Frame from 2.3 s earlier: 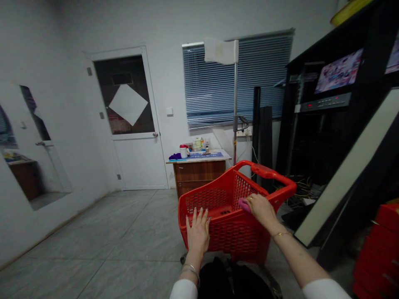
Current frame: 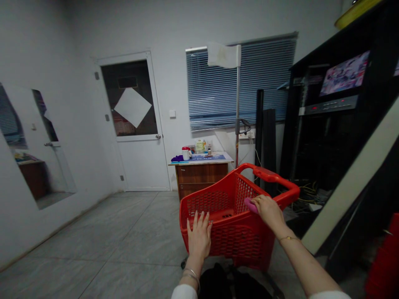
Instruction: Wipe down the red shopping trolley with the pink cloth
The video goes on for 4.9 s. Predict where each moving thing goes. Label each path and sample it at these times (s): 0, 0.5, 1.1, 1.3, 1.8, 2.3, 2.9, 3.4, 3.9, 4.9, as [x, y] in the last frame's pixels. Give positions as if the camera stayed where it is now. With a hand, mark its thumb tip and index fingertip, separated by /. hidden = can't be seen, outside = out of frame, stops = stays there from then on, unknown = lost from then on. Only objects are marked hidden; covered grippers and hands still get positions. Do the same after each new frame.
pink cloth: [251, 204] [248, 207] [250, 205] [228, 215] [241, 211] [250, 205] [250, 205] [251, 202] [253, 203] [226, 216]
right hand: [250, 201]/[250, 205] [247, 203]/[246, 206] [248, 202]/[249, 205] [231, 210]/[231, 213] [238, 207]/[239, 211] [249, 202]/[250, 206] [247, 203]/[247, 207] [251, 199]/[250, 203] [253, 200]/[252, 203] [228, 212]/[230, 215]

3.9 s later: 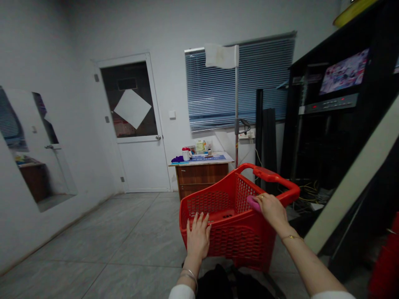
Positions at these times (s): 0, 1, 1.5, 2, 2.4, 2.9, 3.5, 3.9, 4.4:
pink cloth: [254, 203] [226, 216] [219, 220] [223, 217] [246, 208] [253, 201] [249, 204] [246, 206] [226, 214]
right hand: [253, 200]/[252, 203] [229, 213]/[231, 216] [221, 216]/[223, 219] [225, 213]/[226, 216] [246, 202]/[247, 206] [255, 198]/[257, 202] [249, 200]/[252, 205] [248, 204]/[248, 207] [228, 210]/[229, 215]

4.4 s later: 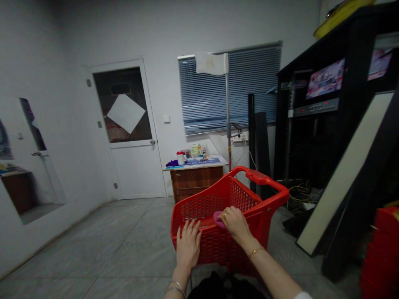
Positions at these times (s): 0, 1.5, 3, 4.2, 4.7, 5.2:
red shopping trolley: [222, 225] [220, 226] [216, 226] [213, 225] [209, 225] [205, 216]
pink cloth: [219, 218] [261, 195] [258, 195] [234, 203] [245, 201] [233, 188]
left hand: [198, 232]/[200, 222] [227, 218]/[226, 209] [220, 220]/[220, 209] [213, 220]/[214, 209] [206, 218]/[209, 209] [201, 200]/[199, 189]
right hand: [221, 214]/[223, 219] [260, 193]/[261, 195] [259, 196]/[258, 194] [237, 206]/[235, 204] [246, 199]/[250, 205] [235, 186]/[231, 185]

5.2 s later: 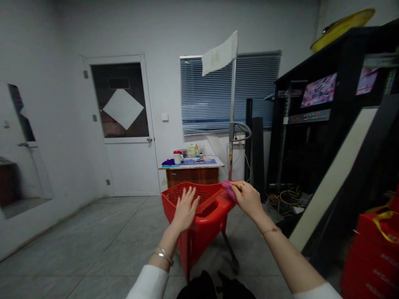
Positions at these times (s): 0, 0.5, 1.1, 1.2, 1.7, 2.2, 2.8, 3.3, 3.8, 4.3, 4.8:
pink cloth: [229, 189] [199, 198] [206, 200] [213, 199] [219, 197] [217, 196] [203, 198] [201, 198] stops
left hand: [196, 200]/[195, 190] [189, 205]/[190, 198] [187, 204]/[189, 195] [188, 203]/[190, 195] [195, 204]/[195, 194] [195, 205]/[196, 196] [197, 209]/[197, 197] [196, 208]/[196, 198] [191, 207]/[194, 198] stops
right hand: [230, 188]/[226, 187] [201, 202]/[199, 200] [207, 202]/[205, 199] [214, 201]/[212, 199] [220, 197]/[216, 192] [217, 197]/[214, 192] [206, 201]/[203, 195] [204, 202]/[201, 196] [201, 203]/[198, 197] [199, 205]/[197, 198] [202, 203]/[199, 198]

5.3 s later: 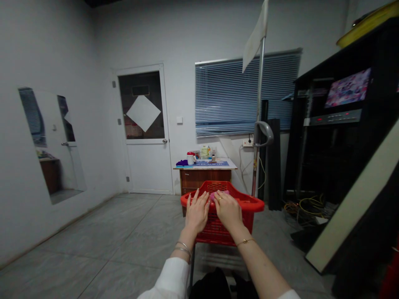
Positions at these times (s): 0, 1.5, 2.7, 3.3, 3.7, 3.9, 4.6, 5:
pink cloth: [214, 195] [216, 194] [214, 195] [225, 196] [215, 194] [235, 196] stops
right hand: [216, 199]/[214, 194] [219, 197]/[217, 193] [217, 198]/[215, 193] [228, 197]/[225, 193] [221, 196]/[217, 193] [238, 195]/[234, 193] stops

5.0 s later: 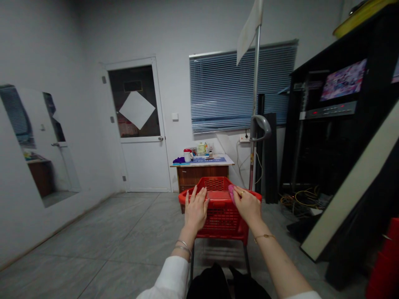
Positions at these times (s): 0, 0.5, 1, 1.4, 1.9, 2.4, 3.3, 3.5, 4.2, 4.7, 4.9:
pink cloth: [231, 191] [231, 191] [230, 190] [212, 191] [212, 191] [211, 190] [232, 190] [214, 190] [226, 191] [219, 191] [234, 190]
right hand: [235, 191]/[232, 189] [234, 191]/[231, 188] [233, 191]/[230, 188] [216, 193]/[213, 189] [215, 193]/[213, 189] [211, 194]/[209, 190] [235, 190]/[234, 189] [217, 193]/[215, 189] [231, 192]/[227, 189] [224, 192]/[220, 189] [238, 191]/[236, 189]

